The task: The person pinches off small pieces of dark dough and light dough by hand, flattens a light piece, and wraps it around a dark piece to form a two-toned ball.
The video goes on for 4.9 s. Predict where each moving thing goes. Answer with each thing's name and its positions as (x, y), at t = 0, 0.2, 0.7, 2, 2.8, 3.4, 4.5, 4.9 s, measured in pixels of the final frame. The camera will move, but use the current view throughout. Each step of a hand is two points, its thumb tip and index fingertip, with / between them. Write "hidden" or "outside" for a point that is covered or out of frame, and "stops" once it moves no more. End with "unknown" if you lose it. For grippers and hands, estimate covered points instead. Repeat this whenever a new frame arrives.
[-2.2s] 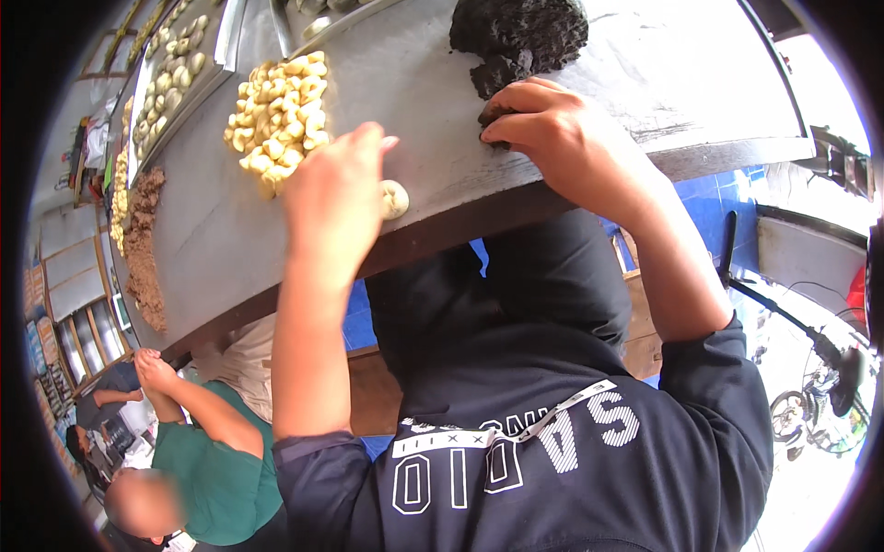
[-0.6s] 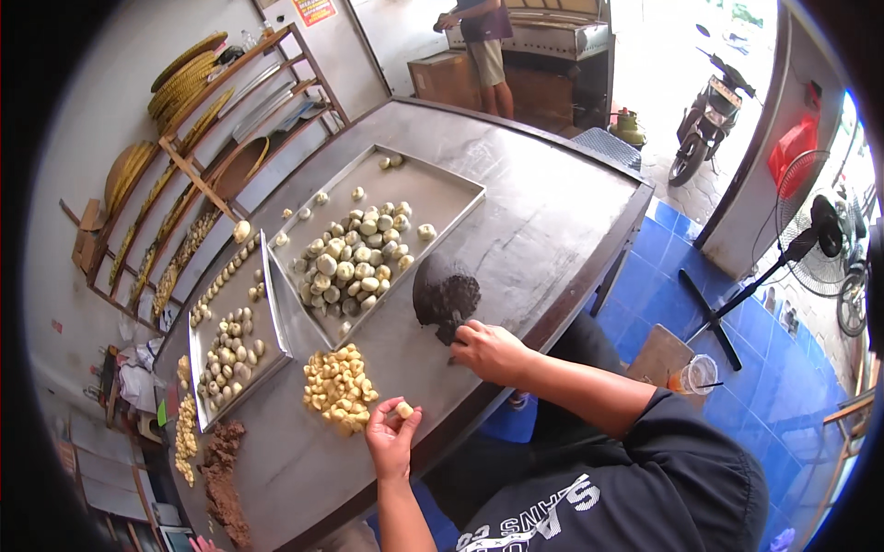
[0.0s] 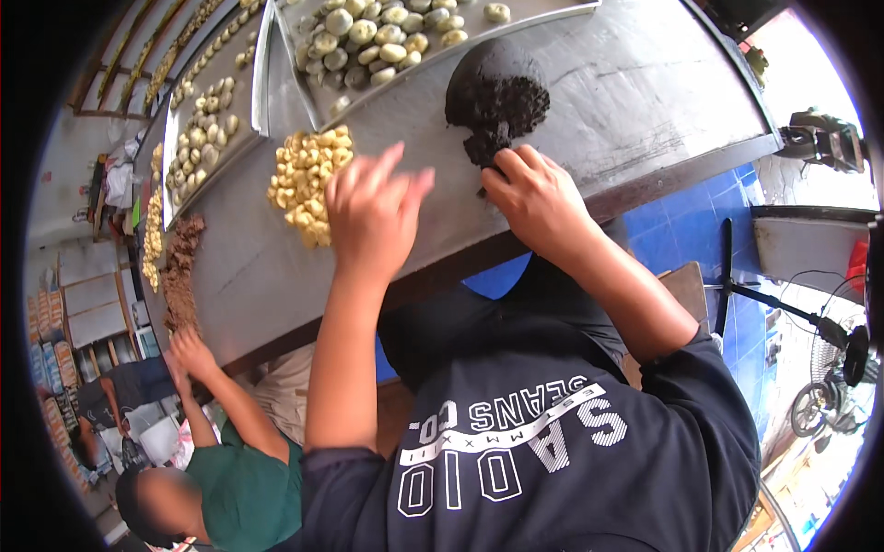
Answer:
light dough piece: (397, 233) (398, 233) (400, 233) (426, 252) (409, 243) (426, 258) (409, 225) (420, 240)
small dark dough piece: (488, 189) (500, 183) (499, 191) (422, 248) (410, 240) (427, 253) hidden hidden
left hand: (429, 186)/(413, 187) (436, 153)/(424, 170) (377, 196)/(373, 206) (472, 273)/(428, 237) (454, 259)/(425, 234) (473, 269)/(443, 246) (419, 234)/(418, 222) (418, 237)/(416, 193)
right hand: (493, 198)/(495, 189) (502, 189)/(504, 176) (506, 193)/(501, 175) (445, 242)/(414, 209) (477, 201)/(464, 170) (461, 213)/(435, 193) (482, 168)/(482, 165) (503, 156)/(503, 156)

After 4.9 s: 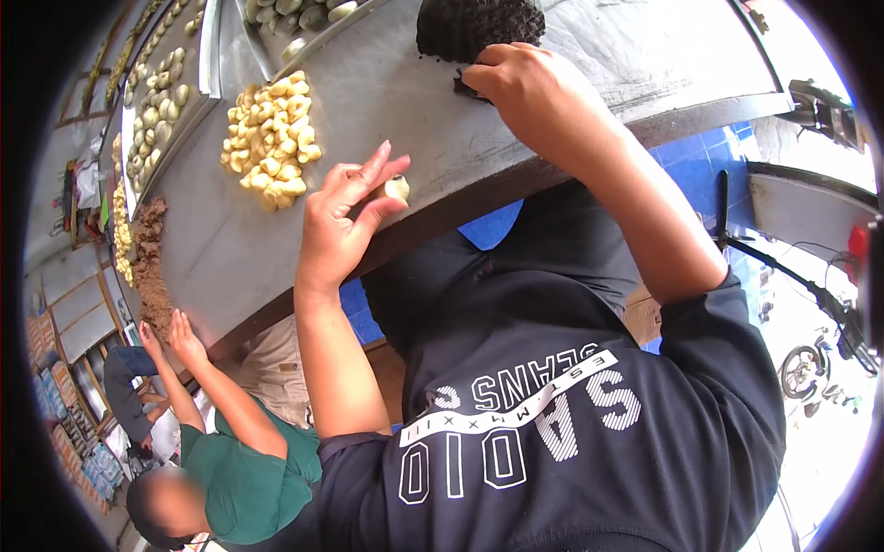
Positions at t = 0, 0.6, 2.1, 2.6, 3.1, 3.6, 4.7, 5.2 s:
small dark dough piece: (468, 87) (473, 110) (467, 118) (451, 129) (476, 117) (501, 119) hidden (483, 103)
light dough piece: hidden hidden hidden hidden (281, 206) (265, 191) hidden (360, 195)
left hand: (394, 186)/(388, 134) (396, 196)/(379, 157) (268, 181)/(258, 193) (268, 198)/(262, 195) (294, 204)/(273, 194) (251, 200)/(260, 182) (401, 187)/(379, 173) (387, 206)/(371, 182)
right hand: (494, 87)/(493, 87) (488, 122)/(477, 101) (488, 112)/(475, 101) (465, 145)/(442, 136) (517, 124)/(476, 111) (517, 130)/(495, 108) (521, 98)/(508, 81) (495, 115)/(480, 100)

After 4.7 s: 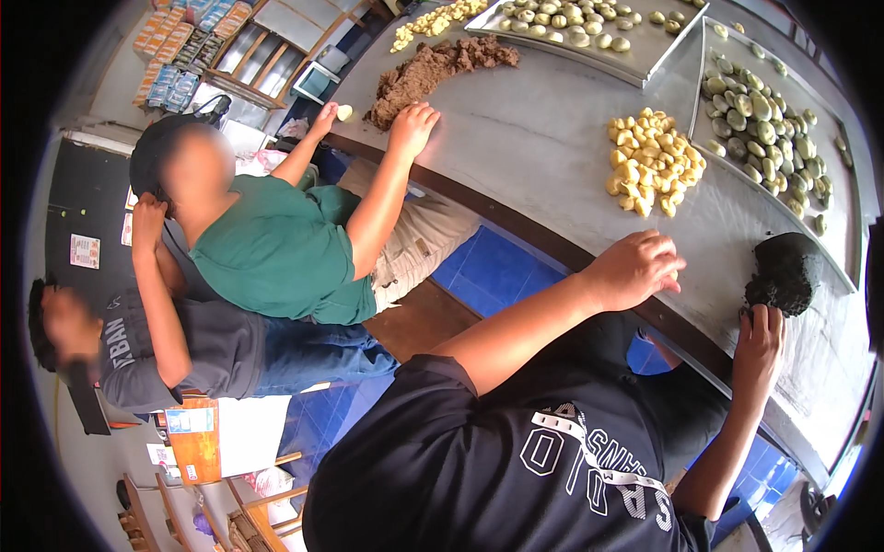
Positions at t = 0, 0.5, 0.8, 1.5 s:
left hand: (676, 287)/(680, 267) (657, 284)/(667, 262) (747, 251)/(731, 245) (663, 263)/(656, 250)

